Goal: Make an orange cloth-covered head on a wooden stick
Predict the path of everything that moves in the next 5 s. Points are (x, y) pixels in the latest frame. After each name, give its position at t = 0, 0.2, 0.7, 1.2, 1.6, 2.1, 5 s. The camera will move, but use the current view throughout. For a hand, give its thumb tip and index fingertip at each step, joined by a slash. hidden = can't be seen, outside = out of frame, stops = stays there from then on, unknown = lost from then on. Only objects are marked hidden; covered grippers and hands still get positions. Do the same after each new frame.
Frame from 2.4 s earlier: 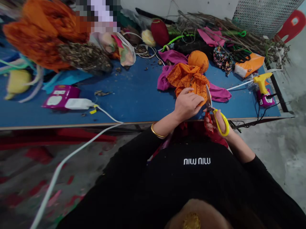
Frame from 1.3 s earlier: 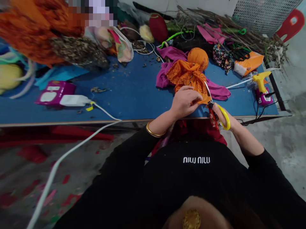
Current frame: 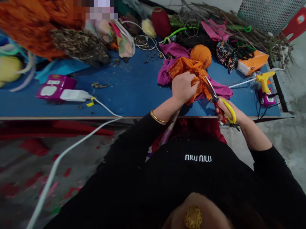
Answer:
scissors with yellow and red handles: (217, 101) (214, 99) (213, 96) (215, 95) (221, 91) (219, 97) (224, 92)
left hand: (196, 82)/(193, 84) (197, 82)/(194, 84) (196, 83)/(194, 85) (194, 82)/(192, 81) (191, 75)/(189, 74) (195, 78)/(193, 80) (194, 81)/(193, 80)
right hand: (215, 100)/(215, 106) (206, 97)/(211, 104) (204, 95)/(207, 100) (207, 98)/(212, 102) (213, 91)/(220, 99) (217, 100)/(217, 105) (220, 90)/(224, 99)

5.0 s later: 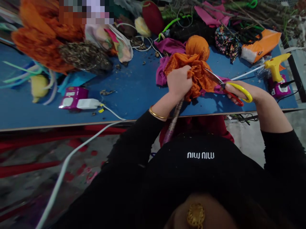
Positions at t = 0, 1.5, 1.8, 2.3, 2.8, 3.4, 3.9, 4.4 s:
scissors with yellow and red handles: (226, 86) hidden (193, 49) outside (197, 7) (210, 28) (233, 32) (227, 75)
orange cloth head on a wooden stick: (193, 71) (182, 68) (178, 67) (180, 66) (182, 64) (182, 65) (188, 62) (190, 66)
left hand: (193, 77)/(192, 75) (169, 72)/(169, 66) (167, 74)/(168, 66) (166, 75)/(167, 68) (167, 74)/(167, 68) (167, 75)/(168, 70) (185, 73)/(181, 66) (191, 79)/(185, 73)

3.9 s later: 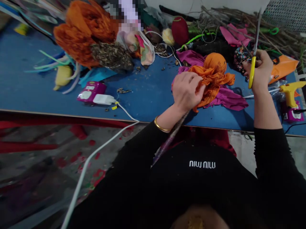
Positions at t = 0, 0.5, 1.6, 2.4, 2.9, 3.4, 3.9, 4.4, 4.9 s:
scissors with yellow and red handles: (254, 57) (244, 97) (239, 101) (215, 91) (211, 85) (212, 82) (213, 89) (211, 90) (210, 89)
orange cloth head on a wooden stick: (207, 78) (207, 80) (204, 82) (197, 78) (196, 77) (195, 77) (198, 77) stops
left hand: (202, 87)/(199, 80) (206, 92)/(201, 86) (200, 76)/(197, 75) (187, 73)/(187, 73) (184, 73)/(184, 77) (189, 76)/(185, 77) (189, 78)/(187, 78) (190, 80)/(193, 81) (195, 82)/(197, 84)
right hand: (243, 58)/(248, 56) (247, 100)/(237, 98) (238, 104)/(232, 103) (210, 91)/(214, 99) (202, 84)/(210, 94) (203, 81)/(211, 89) (204, 96)/(218, 95) (198, 97)/(215, 90) (199, 90)/(216, 88)

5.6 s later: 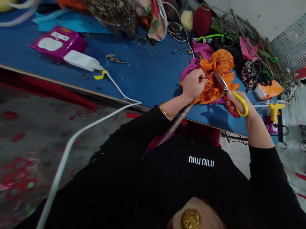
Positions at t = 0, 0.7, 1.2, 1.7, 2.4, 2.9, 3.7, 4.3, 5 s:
scissors with yellow and red handles: (229, 94) (222, 96) (222, 95) (220, 95) (230, 94) (233, 89) (241, 89) (235, 98) (223, 87)
left hand: (204, 78)/(203, 80) (208, 82)/(207, 84) (208, 84)/(207, 86) (208, 86)/(209, 88) (200, 78)/(199, 77) (199, 73)/(193, 71) (202, 73)/(196, 71) (208, 76)/(198, 73) (202, 75)/(199, 78)
right hand: (225, 90)/(223, 98) (211, 96)/(224, 97) (218, 94)/(225, 97) (209, 98)/(224, 95) (222, 92)/(226, 101) (234, 86)/(224, 93) (241, 85)/(231, 92) (241, 99)/(226, 102) (216, 86)/(222, 95)

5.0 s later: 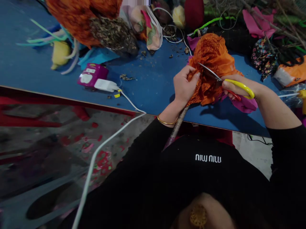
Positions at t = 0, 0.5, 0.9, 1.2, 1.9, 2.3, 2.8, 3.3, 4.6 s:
scissors with yellow and red handles: (225, 81) (225, 80) (226, 81) (226, 83) (226, 83) (227, 83) (234, 90) (234, 95) hidden
orange cloth head on a wooden stick: (208, 71) (208, 71) (209, 71) (208, 71) (208, 72) (207, 73) (205, 71) (204, 71) (201, 71)
left hand: (199, 72)/(197, 75) (201, 81)/(203, 82) (202, 81)/(204, 81) (201, 79)/(203, 79) (201, 74)/(198, 76) (201, 70)/(197, 73) (197, 71)/(197, 71) (197, 78)/(195, 75) (196, 75)/(194, 74)

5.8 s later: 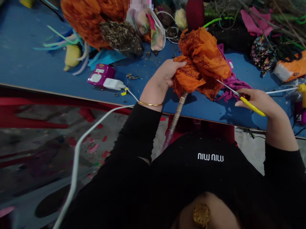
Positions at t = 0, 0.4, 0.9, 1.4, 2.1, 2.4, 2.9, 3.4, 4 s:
scissors with yellow and red handles: (240, 97) (220, 89) (228, 83) (221, 76) (210, 83) (209, 79) (209, 73) (212, 74) (219, 83)
orange cloth head on a wooden stick: (198, 66) (196, 66) (193, 65) (191, 64) (188, 64) (189, 62) (188, 62) (188, 62) (192, 68)
left hand: (189, 64)/(190, 62) (191, 71)/(191, 65) (188, 72)/(187, 67) unknown
right hand: (231, 103)/(234, 96) (212, 93)/(219, 96) (223, 85)/(227, 92) (211, 75)/(218, 85) (208, 83)/(207, 92) (203, 73)/(204, 89) (202, 68)/(204, 82) (208, 72)/(207, 84) (215, 79)/(213, 90)

